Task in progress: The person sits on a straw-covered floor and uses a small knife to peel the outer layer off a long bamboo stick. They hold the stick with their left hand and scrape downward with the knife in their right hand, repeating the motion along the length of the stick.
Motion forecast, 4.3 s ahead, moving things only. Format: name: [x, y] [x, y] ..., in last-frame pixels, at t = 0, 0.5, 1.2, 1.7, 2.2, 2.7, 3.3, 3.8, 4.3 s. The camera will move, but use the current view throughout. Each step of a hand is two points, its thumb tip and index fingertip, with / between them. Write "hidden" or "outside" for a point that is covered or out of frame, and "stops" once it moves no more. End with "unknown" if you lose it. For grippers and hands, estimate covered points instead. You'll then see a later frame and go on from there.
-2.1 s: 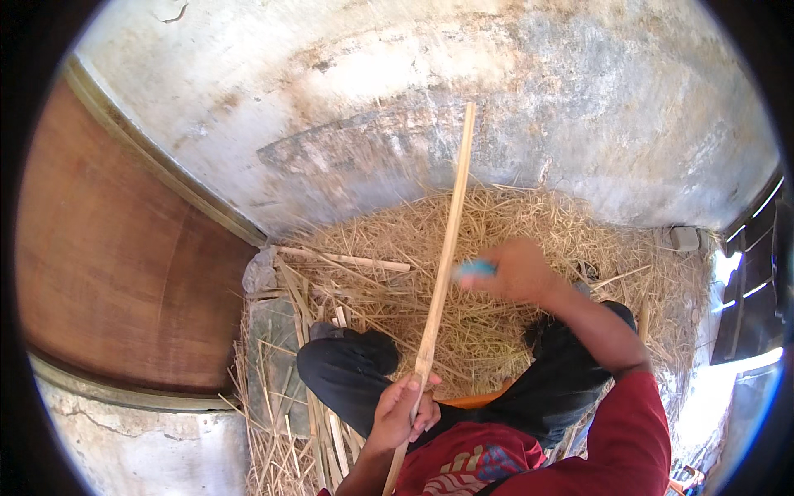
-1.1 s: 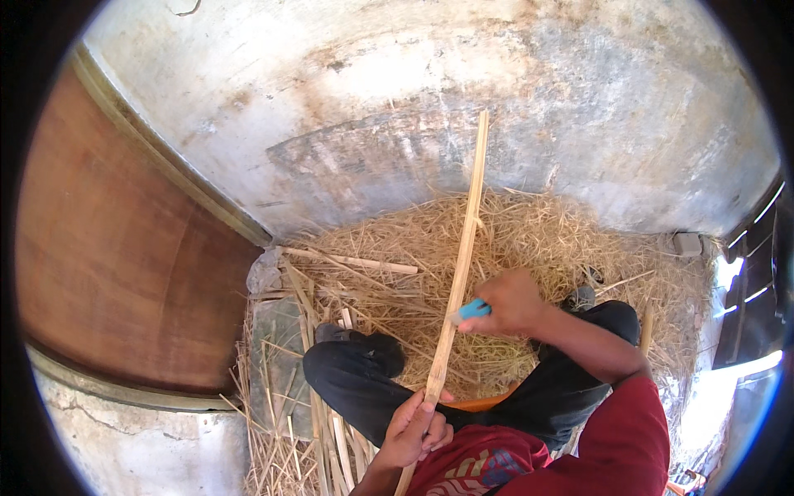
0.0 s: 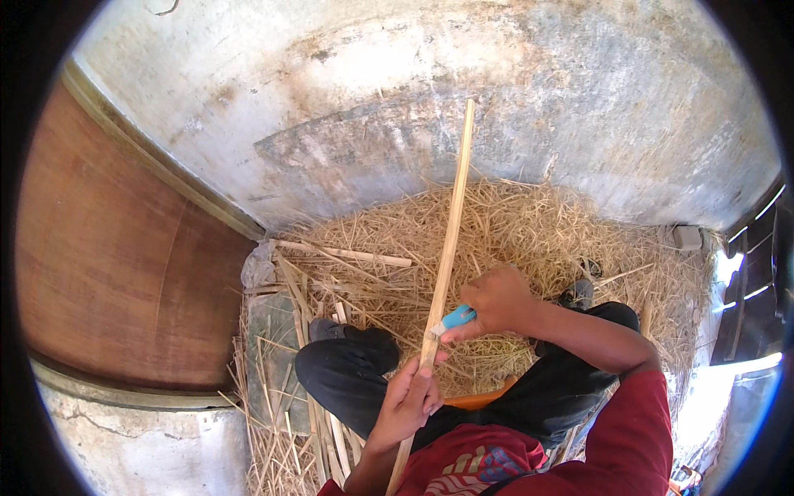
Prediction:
long bamboo stick: [440, 295] [444, 301] [534, 315] [452, 300] [451, 309] [462, 309] [466, 318] [443, 300] [505, 315]
small blue utility knife: [460, 317] [476, 256] [474, 288] [473, 310] [478, 260] [504, 199] [485, 251] [462, 303] [571, 158]
left hand: [426, 368]/[446, 358] [422, 385]/[444, 373] [460, 453]/[464, 440] [427, 392]/[438, 368] [435, 409]/[434, 376] [438, 418]/[430, 382] [421, 445]/[418, 416] [429, 398]/[417, 362] [450, 446]/[450, 419]
right hand: [450, 341]/[480, 305] [458, 271]/[493, 260] [579, 152]/[596, 179] [457, 337]/[494, 311] [461, 272]/[496, 266] [481, 205]/[514, 216] [591, 154]/[605, 183] [449, 333]/[485, 297] [552, 146]/[571, 173]

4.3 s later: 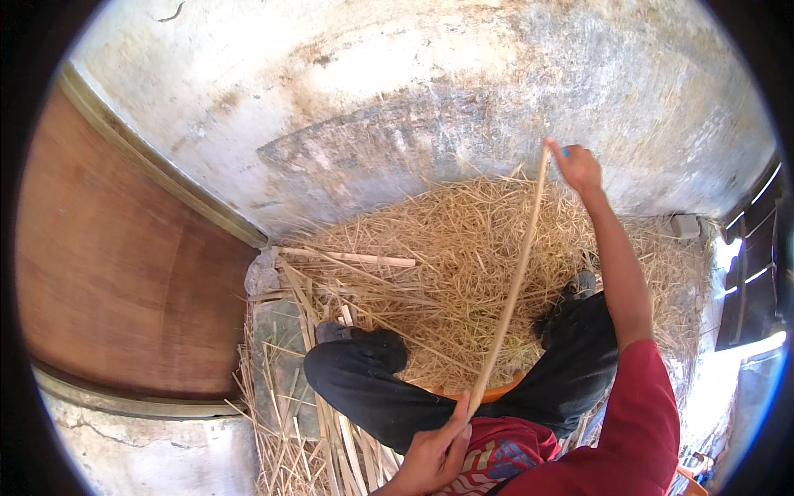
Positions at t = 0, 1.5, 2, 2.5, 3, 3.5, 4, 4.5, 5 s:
long bamboo stick: [511, 304] [447, 296] [493, 311] [453, 273] [456, 286] [538, 299] [461, 280] [464, 283] [473, 288]
small blue utility knife: [566, 151] [467, 289] [580, 159] [472, 280] [479, 247] [480, 275] [480, 307] [490, 227] [504, 193]
left hand: [465, 437]/[463, 411] [437, 401]/[427, 365] [444, 443]/[445, 413] [439, 360]/[446, 332] [444, 384]/[443, 351] [468, 441]/[472, 411] [435, 376]/[448, 347] [446, 384]/[448, 351] [455, 397]/[452, 362]
right hand: [547, 140]/[566, 166] [456, 311]/[485, 278] [554, 145]/[574, 174] [461, 304]/[494, 280] [464, 267]/[494, 254] [585, 131]/[596, 159] [468, 330]/[503, 302] [469, 244]/[500, 243] [483, 203]/[507, 201]

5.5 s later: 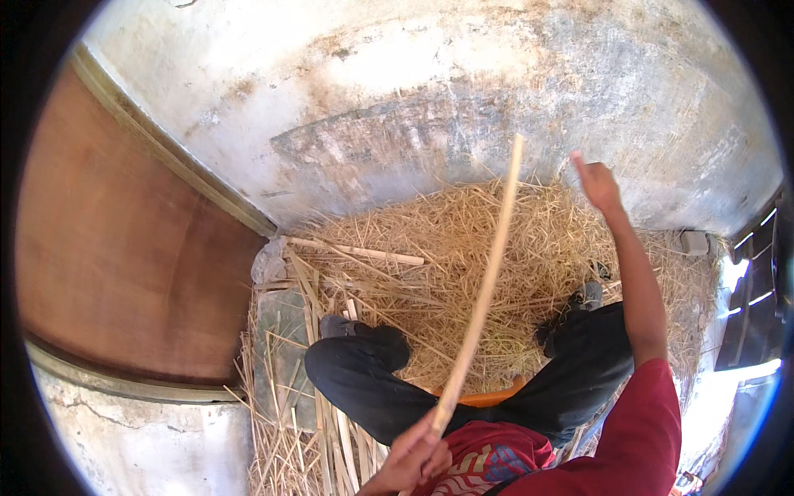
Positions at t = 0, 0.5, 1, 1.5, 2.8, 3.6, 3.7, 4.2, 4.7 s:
long bamboo stick: [483, 304] [455, 292] [468, 300] [502, 312] [573, 321] [465, 292] [466, 292] [458, 282] [486, 290]
small blue utility knife: [502, 236] [480, 281] [506, 217] hidden hidden [497, 241] [496, 239] [471, 311] [529, 190]
left hand: [434, 433]/[450, 408] [433, 383]/[444, 352] [441, 402]/[444, 369] [431, 447]/[430, 410] [460, 466]/[463, 424] [445, 391]/[446, 354] [445, 391]/[443, 354] [445, 392]/[437, 353] [453, 419]/[443, 381]
right hand: [569, 155]/[583, 187] [466, 291]/[503, 271] [483, 228]/[515, 230] [595, 149]/[605, 172] [586, 140]/[598, 168] [476, 259]/[511, 251] [478, 257]/[511, 252] [462, 321]/[497, 293] [504, 191]/[533, 209]

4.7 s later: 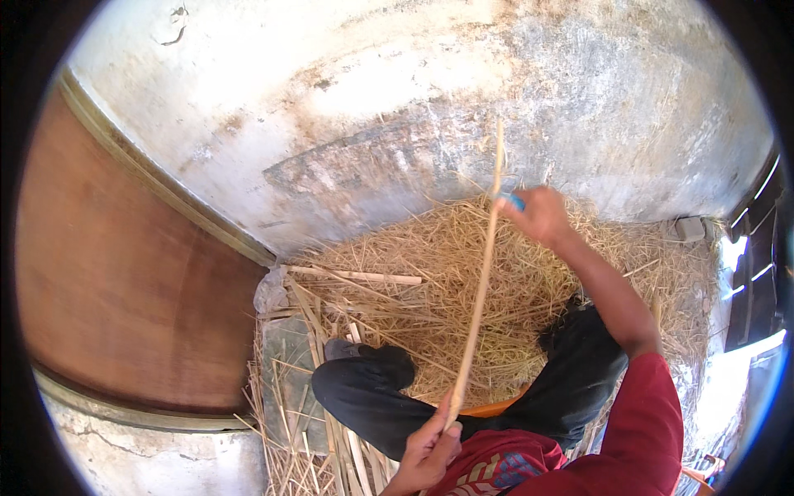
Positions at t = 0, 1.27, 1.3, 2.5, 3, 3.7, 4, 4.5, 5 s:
long bamboo stick: [479, 304] [486, 318] [478, 322] [464, 325] [494, 315] [456, 307] [455, 308] [470, 308] [469, 309]
small blue utility knife: [514, 202] [530, 192] [517, 205] hidden [532, 185] [479, 264] [477, 275] [500, 235] [497, 231]
left hand: [457, 430]/[445, 395] [452, 423]/[460, 395] [452, 414]/[461, 388] [446, 428]/[455, 409] [461, 423]/[473, 401] [451, 405]/[444, 375] [451, 407]/[441, 375] [454, 419]/[443, 385] [458, 418]/[447, 382]
right hand: [490, 206]/[520, 220] [503, 191]/[508, 217] [496, 198]/[502, 223] [559, 158]/[567, 184] [504, 183]/[512, 203] [464, 283]/[502, 268] [462, 287]/[502, 274] [480, 249]/[516, 247] [478, 238]/[514, 238]

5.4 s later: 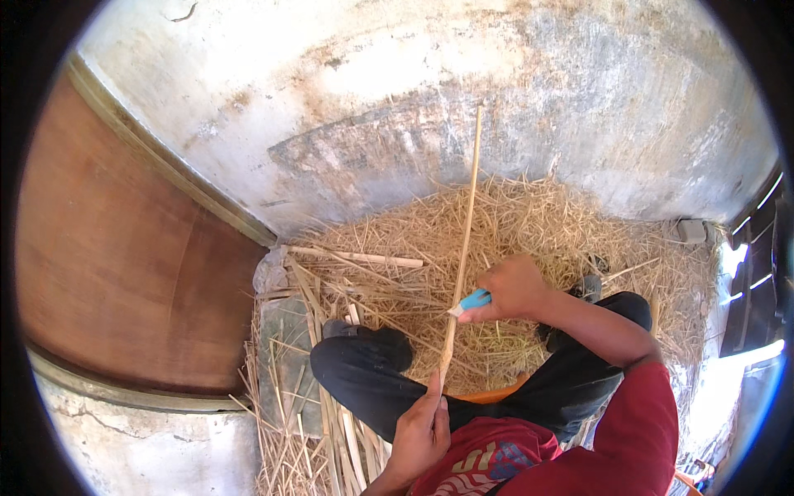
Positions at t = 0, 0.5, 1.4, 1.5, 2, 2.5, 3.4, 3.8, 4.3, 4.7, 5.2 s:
long bamboo stick: [458, 295] [451, 292] [525, 306] [512, 306] [466, 291] [469, 290] [459, 285] [452, 290] [458, 297] [456, 306] [463, 306]
small blue utility knife: [475, 300] [468, 299] [482, 268] [484, 265] [491, 248] [494, 243] [475, 314] [468, 298] [479, 271] [475, 283] [486, 266]
left hand: [443, 411]/[434, 375] [437, 411]/[428, 376] [452, 454]/[456, 448] [446, 447]/[451, 433] [452, 392]/[450, 364] [454, 402]/[443, 368] [440, 397]/[436, 368] [443, 402]/[431, 369] [444, 410]/[435, 376] [441, 423]/[435, 390] [445, 426]/[438, 393]
right hand: [465, 326]/[503, 295] [454, 321]/[493, 297] [585, 136]/[600, 162] [591, 148]/[604, 181] [477, 262]/[512, 253] [477, 268]/[507, 244] [468, 331]/[504, 301] [456, 313]/[494, 291] [469, 293]/[503, 268] [464, 297]/[496, 283] [470, 276]/[508, 272]

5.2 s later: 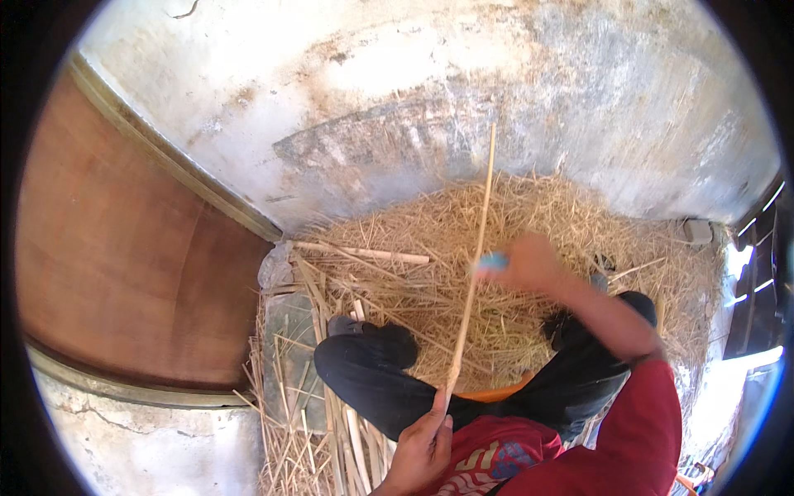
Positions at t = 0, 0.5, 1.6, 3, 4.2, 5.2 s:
long bamboo stick: [469, 304] [490, 308] [465, 287] [478, 297] [467, 287] [449, 287]
small blue utility knife: [493, 263] [541, 179] [485, 278] [504, 236] [482, 322] [472, 291]
left hand: [449, 425]/[442, 392] [456, 436]/[457, 415] [452, 406]/[441, 370] [448, 432]/[453, 417] [436, 368]/[457, 374] [427, 368]/[447, 374]
right hand: [476, 273]/[514, 269] [518, 177]/[548, 198] [470, 313]/[506, 287] [493, 238]/[524, 241] [474, 346]/[509, 312] [460, 324]/[494, 289]

